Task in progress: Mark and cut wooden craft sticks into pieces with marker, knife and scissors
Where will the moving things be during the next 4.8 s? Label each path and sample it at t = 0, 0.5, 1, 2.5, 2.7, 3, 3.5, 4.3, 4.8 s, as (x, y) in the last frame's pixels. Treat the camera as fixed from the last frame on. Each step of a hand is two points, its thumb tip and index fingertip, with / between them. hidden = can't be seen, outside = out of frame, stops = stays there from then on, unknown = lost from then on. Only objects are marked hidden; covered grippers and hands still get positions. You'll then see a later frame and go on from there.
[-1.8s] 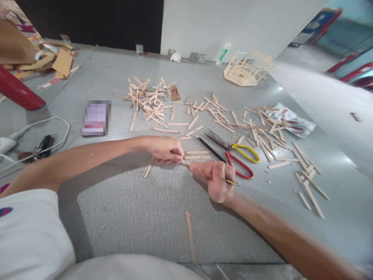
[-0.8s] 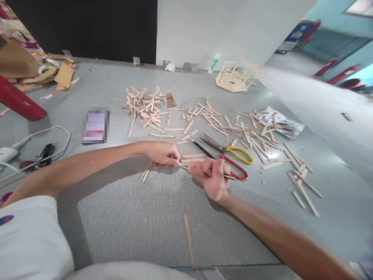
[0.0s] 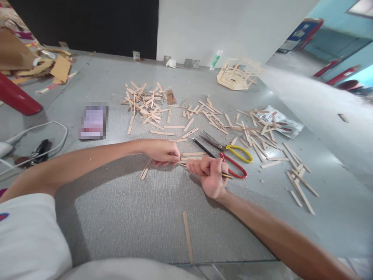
yellow utility knife: (212, 170) (212, 171) (212, 171) hidden hidden (207, 187) (204, 189) (215, 190) (224, 187)
wooden craft stick: (183, 165) (183, 165) (183, 165) (184, 164) (184, 164) (185, 164) (186, 163) (223, 173) (222, 178)
left hand: (177, 163)/(169, 166) (179, 163)/(169, 166) (178, 163)/(169, 167) (179, 163)/(169, 166) (178, 163)/(169, 167) (178, 164)/(168, 166) (178, 163)/(169, 167) (202, 168)/(182, 182) (189, 167)/(178, 180)

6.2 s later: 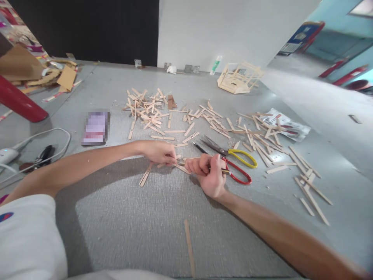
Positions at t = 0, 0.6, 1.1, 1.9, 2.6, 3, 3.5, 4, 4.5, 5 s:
yellow utility knife: (210, 168) (212, 157) hidden hidden (187, 161) (212, 152) (236, 144) (231, 118) stops
red and yellow handled scissors: (228, 155) (228, 155) (228, 155) (228, 155) (228, 155) (228, 155) (228, 155) (230, 154) (245, 143) (255, 135)
wooden craft stick: (182, 169) (182, 167) (180, 168) (181, 169) (183, 171) (178, 171) (186, 149) (175, 135) (189, 135) (190, 129)
short wooden craft stick: hidden hidden hidden hidden hidden (159, 165) (168, 161) stops
left hand: (175, 164)/(164, 165) (174, 165)/(164, 165) (174, 164)/(164, 166) (173, 165)/(164, 167) (174, 167)/(166, 169) (173, 166)/(168, 171) (187, 148)/(187, 150) (183, 127)/(186, 129) (193, 133)/(191, 139) (193, 125)/(185, 143)
right hand: (219, 152)/(208, 174) (208, 155)/(203, 177) (210, 153)/(205, 174) (209, 158)/(207, 179) (203, 135)/(209, 157) unknown

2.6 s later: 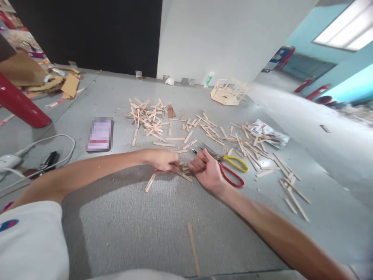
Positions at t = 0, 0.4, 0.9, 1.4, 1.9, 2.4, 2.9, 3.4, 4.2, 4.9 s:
yellow utility knife: (195, 166) (215, 158) (233, 151) (228, 130) stops
red and yellow handled scissors: (223, 160) (223, 160) (223, 160) (225, 160) (239, 150) (251, 144) (222, 191) (226, 195) (226, 198) (225, 199)
wooden craft stick: (185, 176) (181, 176) (190, 155) (179, 142) (193, 143) (197, 138) (215, 156) (219, 174) (225, 179) (223, 179)
short wooden craft stick: hidden (163, 170) (174, 164) stops
left hand: (177, 172)/(169, 174) (176, 171)/(172, 176) (191, 154)/(190, 156) (187, 136)/(188, 137) (196, 141)/(193, 146) (199, 135)/(192, 150) (206, 160)/(196, 177) (208, 178)/(201, 197) (206, 187)/(199, 200) (205, 186)/(198, 200)

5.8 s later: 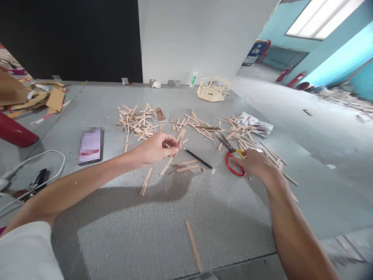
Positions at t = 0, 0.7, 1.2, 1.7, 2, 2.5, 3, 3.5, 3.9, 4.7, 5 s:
yellow utility knife: (212, 128) (203, 126) (188, 160) (181, 160) (180, 159) (180, 159) (186, 159) (188, 163) stops
red and yellow handled scissors: (223, 161) (232, 154) stops
wooden craft stick: (181, 138) (173, 171) (178, 158) (177, 166) stops
left hand: (180, 151)/(178, 153) (180, 167)/(171, 163) (173, 160)/(168, 164) (172, 169)/(163, 172) (174, 168)/(167, 173) stops

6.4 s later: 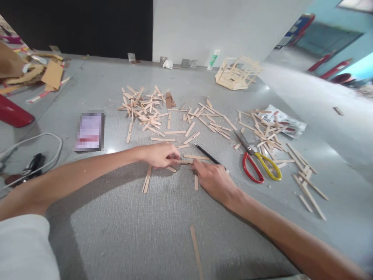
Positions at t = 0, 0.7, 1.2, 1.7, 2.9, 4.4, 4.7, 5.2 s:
right hand: (195, 168)/(195, 171) (195, 169)/(193, 169) (198, 170)/(194, 170) (203, 169)/(197, 174) (195, 169)/(196, 172) (204, 172)/(196, 175) (193, 170)/(193, 171) (194, 171)/(195, 175)

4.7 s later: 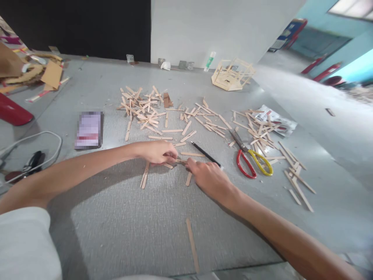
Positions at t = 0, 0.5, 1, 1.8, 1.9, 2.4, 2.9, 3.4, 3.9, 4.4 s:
yellow utility knife: (198, 166) (196, 167) (197, 168) (200, 168) (197, 167) (234, 133) hidden hidden hidden (166, 128)
wooden craft stick: (181, 162) (181, 162) (182, 162) (181, 160) (181, 160) (182, 159) (187, 137) (159, 91) (163, 89) hidden
left hand: (173, 163)/(166, 164) (174, 164)/(167, 165) (176, 164)/(166, 165) (173, 165)/(166, 164) (173, 164)/(167, 165) (174, 163)/(166, 165) (173, 147)/(169, 151) (150, 103)/(151, 109) (156, 100)/(155, 111) unknown
right hand: (190, 166)/(190, 168) (191, 167)/(192, 171) (189, 169)/(191, 170) (197, 166)/(192, 168) (192, 166)/(190, 166) (225, 145)/(221, 134) (187, 165)/(182, 161) (159, 180)/(145, 174) (175, 156)/(169, 147) (164, 127)/(164, 125)

